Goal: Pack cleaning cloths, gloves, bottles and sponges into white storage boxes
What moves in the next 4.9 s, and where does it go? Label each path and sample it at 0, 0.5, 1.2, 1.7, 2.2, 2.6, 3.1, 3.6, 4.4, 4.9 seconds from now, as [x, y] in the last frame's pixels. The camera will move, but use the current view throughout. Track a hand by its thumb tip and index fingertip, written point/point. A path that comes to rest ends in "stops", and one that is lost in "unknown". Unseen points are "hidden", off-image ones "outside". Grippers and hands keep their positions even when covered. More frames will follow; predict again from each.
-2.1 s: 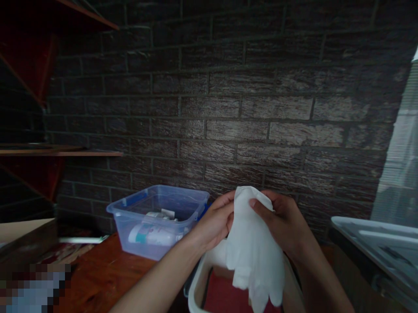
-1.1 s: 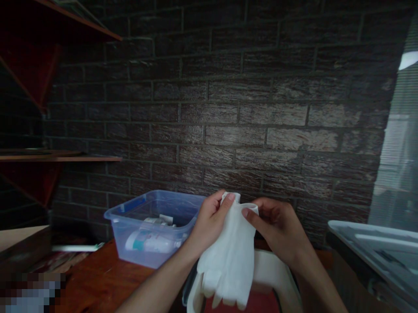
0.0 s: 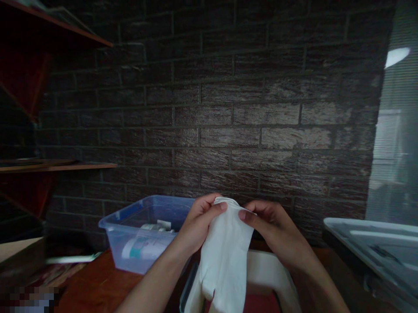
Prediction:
pair of white gloves: [226, 251] [230, 240] [237, 255] [234, 241] [240, 258] [238, 223] [240, 211] [239, 227] [240, 249] [228, 257]
left hand: [228, 206]/[226, 211] [227, 202]/[227, 195] [230, 205]/[228, 189] [235, 212]/[234, 197] [242, 217]/[240, 222] [248, 184]/[243, 194] [227, 158]/[224, 166] [208, 184]/[207, 188] [206, 205]/[202, 214] [233, 214]/[229, 218]
right hand: [238, 213]/[240, 224] [245, 205]/[239, 201] [249, 203]/[249, 194] [247, 205]/[243, 199] [242, 211]/[239, 208] [236, 226]/[233, 217] [255, 248]/[245, 235] [261, 237]/[256, 236] [267, 250]/[268, 258] [251, 263]/[258, 232]

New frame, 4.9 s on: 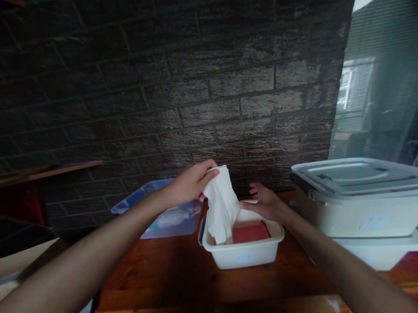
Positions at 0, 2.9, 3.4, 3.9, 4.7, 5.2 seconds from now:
pair of white gloves: [222, 203] [221, 184] [226, 174] [232, 174] [228, 180] [236, 186]
left hand: [221, 174]/[219, 179] [215, 146]/[212, 151] [222, 127]/[216, 132] [216, 136]/[212, 142] [235, 143]/[232, 148] [240, 150]/[237, 156]
right hand: [241, 206]/[245, 187] [240, 214]/[241, 212] [239, 206]/[232, 193] [245, 194]/[240, 189] [235, 199]/[243, 182] [234, 206]/[231, 198]

